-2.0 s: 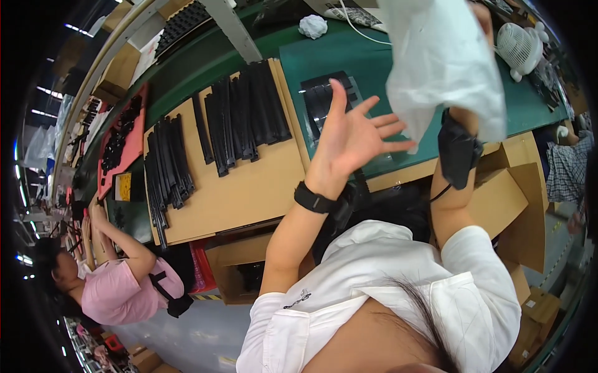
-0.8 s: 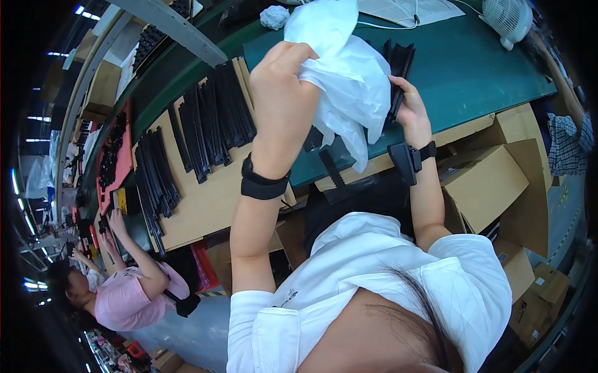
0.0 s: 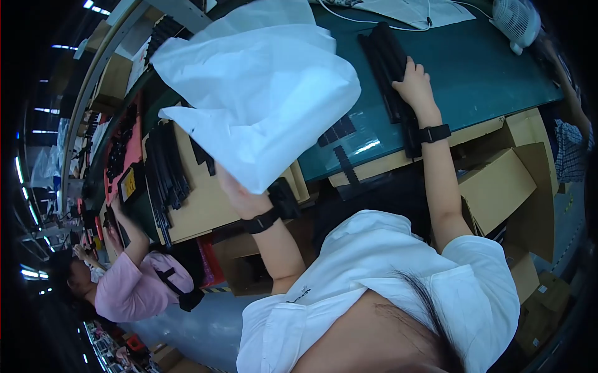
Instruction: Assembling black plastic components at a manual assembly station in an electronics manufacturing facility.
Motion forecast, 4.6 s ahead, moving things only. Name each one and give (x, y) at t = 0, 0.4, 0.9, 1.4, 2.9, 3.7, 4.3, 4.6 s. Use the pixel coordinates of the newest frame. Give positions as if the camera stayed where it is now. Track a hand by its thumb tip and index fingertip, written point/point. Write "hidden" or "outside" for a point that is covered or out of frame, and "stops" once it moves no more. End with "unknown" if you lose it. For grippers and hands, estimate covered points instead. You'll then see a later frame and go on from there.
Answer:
white plastic wrapping bag: (262, 89) (268, 165) (276, 178) (317, 148) hidden (300, 23) (286, 15) (286, 15)
left hand: (207, 152)/(212, 135) (268, 165)/(265, 142) (262, 179)/(267, 152) (336, 197)/(320, 137) (181, 236)/(197, 181) unknown
right hand: (391, 82)/(407, 57) (293, 199)/(271, 154) (304, 221)/(275, 208) (296, 138)/(290, 128) (265, 6)/(272, 2) (282, 15)/(293, 10) (312, 2)/outside (399, 51)/(419, 37)

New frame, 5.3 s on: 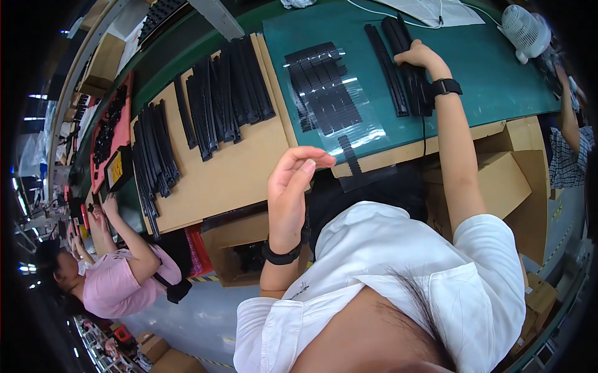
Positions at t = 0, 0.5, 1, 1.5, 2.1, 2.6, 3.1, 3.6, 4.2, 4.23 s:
bunch of long black plastic strips: (407, 65) (410, 43) (337, 123) (341, 124) (344, 126) (351, 125) (354, 128) (351, 135) (329, 139) (325, 139)
single long black plastic strip: hidden hidden hidden (405, 83) (401, 66) (395, 78) stops
left hand: (306, 163)/(319, 152) (313, 105)/(341, 103) (335, 80)/(364, 88) (355, 105)/(366, 99) (362, 107)/(356, 94) (362, 104)/(341, 76) (360, 112)/(343, 86) (353, 124)/(345, 97) (339, 148)/(321, 110) (334, 151)/(318, 112)
right hand: (394, 61)/(411, 49) (396, 45)/(399, 26) (356, 111)/(330, 85) (406, 73)/(389, 54) (408, 70)/(394, 60) (343, 71)/(336, 77) (346, 48)/(338, 59) (359, 52)/(345, 57) (385, 41)/(375, 36) (392, 38)/(382, 35)

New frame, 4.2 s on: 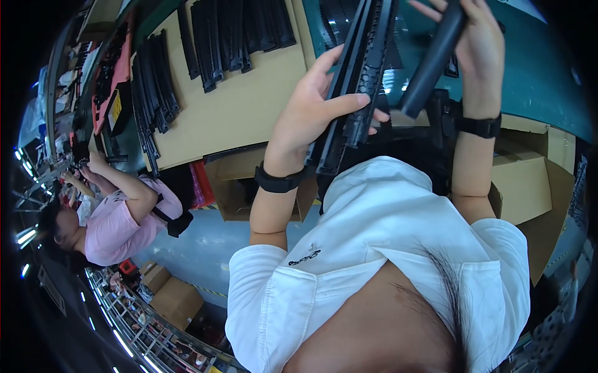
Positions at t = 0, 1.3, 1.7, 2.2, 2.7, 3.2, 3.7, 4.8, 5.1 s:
bunch of long black plastic strips: (359, 79) (305, 100) (332, 109) (323, 106) (344, 68) (361, 84) (375, 90) (405, 85) (416, 86)
left hand: (369, 96)/(353, 45) (304, 95)/(302, 70) (303, 87)/(321, 74) (320, 101)/(333, 70) (349, 97)/(322, 53) (376, 106)/(346, 58) (374, 68)/(363, 48) (398, 79)/(418, 99) (388, 75)/(429, 109)
right hand: outside (416, 4)/outside (362, 86)/(342, 86) (373, 28)/(350, 14) (380, 1)/(364, 5) outside (369, 21)/(348, 20) (400, 51)/(382, 45) (417, 54)/(399, 44)

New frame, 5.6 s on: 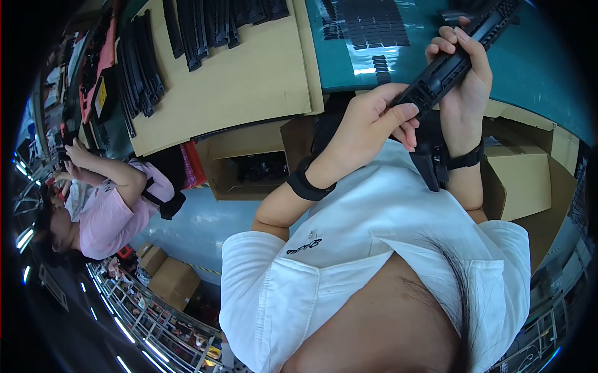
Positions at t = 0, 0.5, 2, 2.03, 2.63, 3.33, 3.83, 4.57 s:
bunch of long black plastic strips: (455, 63) (450, 63) (434, 57) (432, 57) (442, 78) (447, 84) (451, 84) (454, 87)
left hand: (413, 109)/(419, 94) (377, 57)/(376, 44) (382, 59)/(373, 44) (388, 64)/(377, 45) (404, 74)/(390, 59) (413, 80)/(397, 72) (423, 76)/(406, 76) (421, 70)/(407, 83)
right hand: (461, 36)/(454, 20) (460, 23)/(448, 17) outside/(438, 16) outside/(438, 15) outside/(441, 6) outside/(452, 8) outside/(456, 11) outside/(454, 10)

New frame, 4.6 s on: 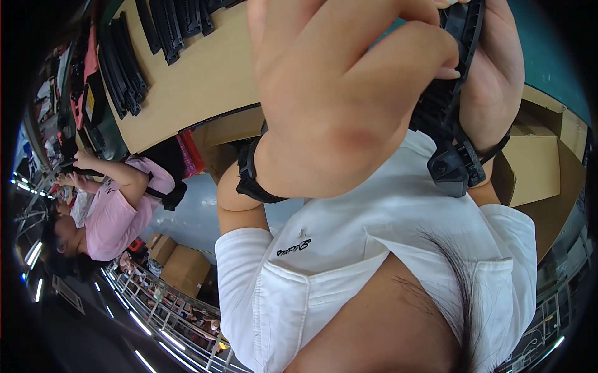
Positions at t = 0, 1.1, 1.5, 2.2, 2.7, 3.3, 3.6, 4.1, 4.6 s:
bunch of long black plastic strips: (458, 61) (451, 53) (448, 50) (434, 47) (463, 42) (472, 27) (467, 19) (466, 17) (481, 28)
left hand: (417, 40)/(401, 56) (440, 35)/(427, 73) (423, 22)/(417, 52) (454, 66)/(421, 83) (368, 48)/(358, 60) outside outside (369, 2)/outside (368, 1)/outside

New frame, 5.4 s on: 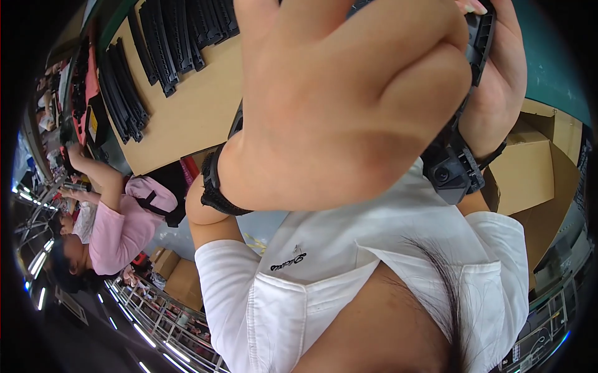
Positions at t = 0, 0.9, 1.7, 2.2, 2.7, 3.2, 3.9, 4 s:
bunch of long black plastic strips: (477, 51) (478, 58) (441, 58) (452, 43) (455, 40) (462, 46) (472, 48) (474, 49)
left hand: (410, 83)/(412, 69) (431, 101)/(420, 83) (446, 95)/(421, 89) (366, 32)/(369, 28) (366, 45)/(356, 43) (364, 44)/(354, 43) (420, 92)/(422, 91) (422, 92)/(425, 92)

